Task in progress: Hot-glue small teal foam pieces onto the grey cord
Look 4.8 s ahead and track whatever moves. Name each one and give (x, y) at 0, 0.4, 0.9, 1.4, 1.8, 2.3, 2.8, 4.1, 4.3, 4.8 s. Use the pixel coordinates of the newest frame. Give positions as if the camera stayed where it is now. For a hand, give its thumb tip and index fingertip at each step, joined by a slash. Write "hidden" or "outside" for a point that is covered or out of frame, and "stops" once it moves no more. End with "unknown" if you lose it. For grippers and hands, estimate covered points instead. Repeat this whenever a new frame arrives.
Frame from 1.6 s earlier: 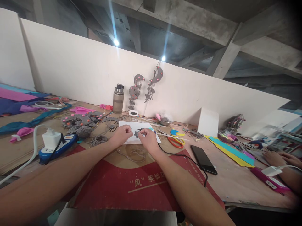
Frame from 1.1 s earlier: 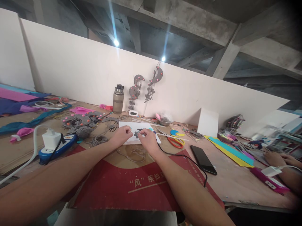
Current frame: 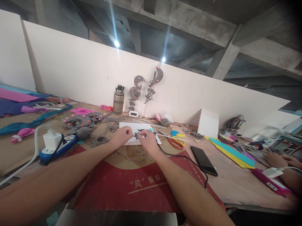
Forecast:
left hand: (131, 134)/(127, 135) (131, 134)/(127, 135) (131, 134)/(127, 135) (130, 134)/(127, 135) (130, 134)/(127, 135) (132, 132)/(129, 133) (131, 124)/(129, 132) (138, 133)/(139, 131) (138, 133)/(138, 133) (137, 131)/(136, 131)

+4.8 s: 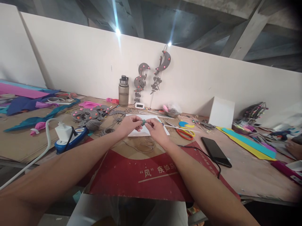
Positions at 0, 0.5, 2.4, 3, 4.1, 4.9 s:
small grey and teal foam piece: (144, 122) (146, 123) (137, 114) stops
thin grey cord: (143, 146) (144, 146) (142, 135) stops
blue hot glue gun: hidden hidden (159, 114) (150, 114) stops
left hand: (144, 123)/(143, 123) (147, 124)/(146, 124) (136, 115)/(135, 116) stops
right hand: (146, 124)/(145, 125) (148, 123)/(148, 125) (160, 123)/(161, 117) (151, 125)/(150, 117) (150, 123)/(151, 116) (150, 123)/(151, 116)

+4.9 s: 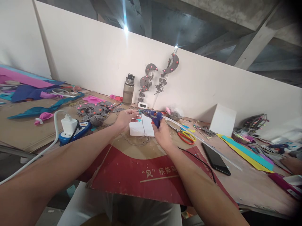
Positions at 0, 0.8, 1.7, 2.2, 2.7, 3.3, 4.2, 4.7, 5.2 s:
small grey and teal foam piece: (140, 113) (140, 113) (140, 113) (140, 113) (140, 113) (139, 113) (147, 120) (149, 121) (150, 123)
thin grey cord: (144, 134) (145, 135) (144, 135) (145, 135) (145, 135) (145, 135) (144, 138) (147, 139) (147, 140)
blue hot glue gun: (155, 116) (155, 116) (155, 116) (155, 116) (155, 116) (158, 122) hidden hidden hidden
left hand: (140, 113)/(139, 114) (140, 113)/(139, 114) (141, 113)/(139, 114) (141, 113)/(139, 114) (140, 113)/(139, 114) (139, 113)/(138, 114) (146, 118)/(145, 120) (149, 120)/(148, 120) (150, 121)/(150, 123)
right hand: (153, 123)/(155, 117) (154, 124)/(155, 119) (154, 124)/(156, 118) (154, 124)/(155, 120) (154, 124)/(155, 119) (158, 127)/(159, 127) (149, 123)/(152, 120) (154, 121)/(153, 124) (153, 121)/(154, 125)

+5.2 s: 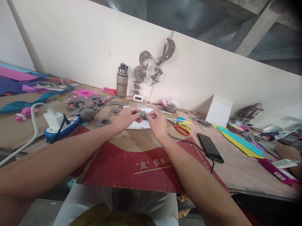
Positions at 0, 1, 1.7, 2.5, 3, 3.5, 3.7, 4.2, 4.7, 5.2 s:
left hand: (144, 113)/(144, 115) (141, 119)/(142, 119) (135, 117)/(138, 112) (142, 118)/(142, 117) (142, 119)/(141, 119) (140, 121)/(141, 120) (141, 120)/(142, 120) (140, 120)/(141, 121) stops
right hand: (147, 113)/(148, 117) (145, 118)/(144, 119) (149, 117)/(147, 118) (147, 118)/(145, 119) (145, 119)/(144, 120) stops

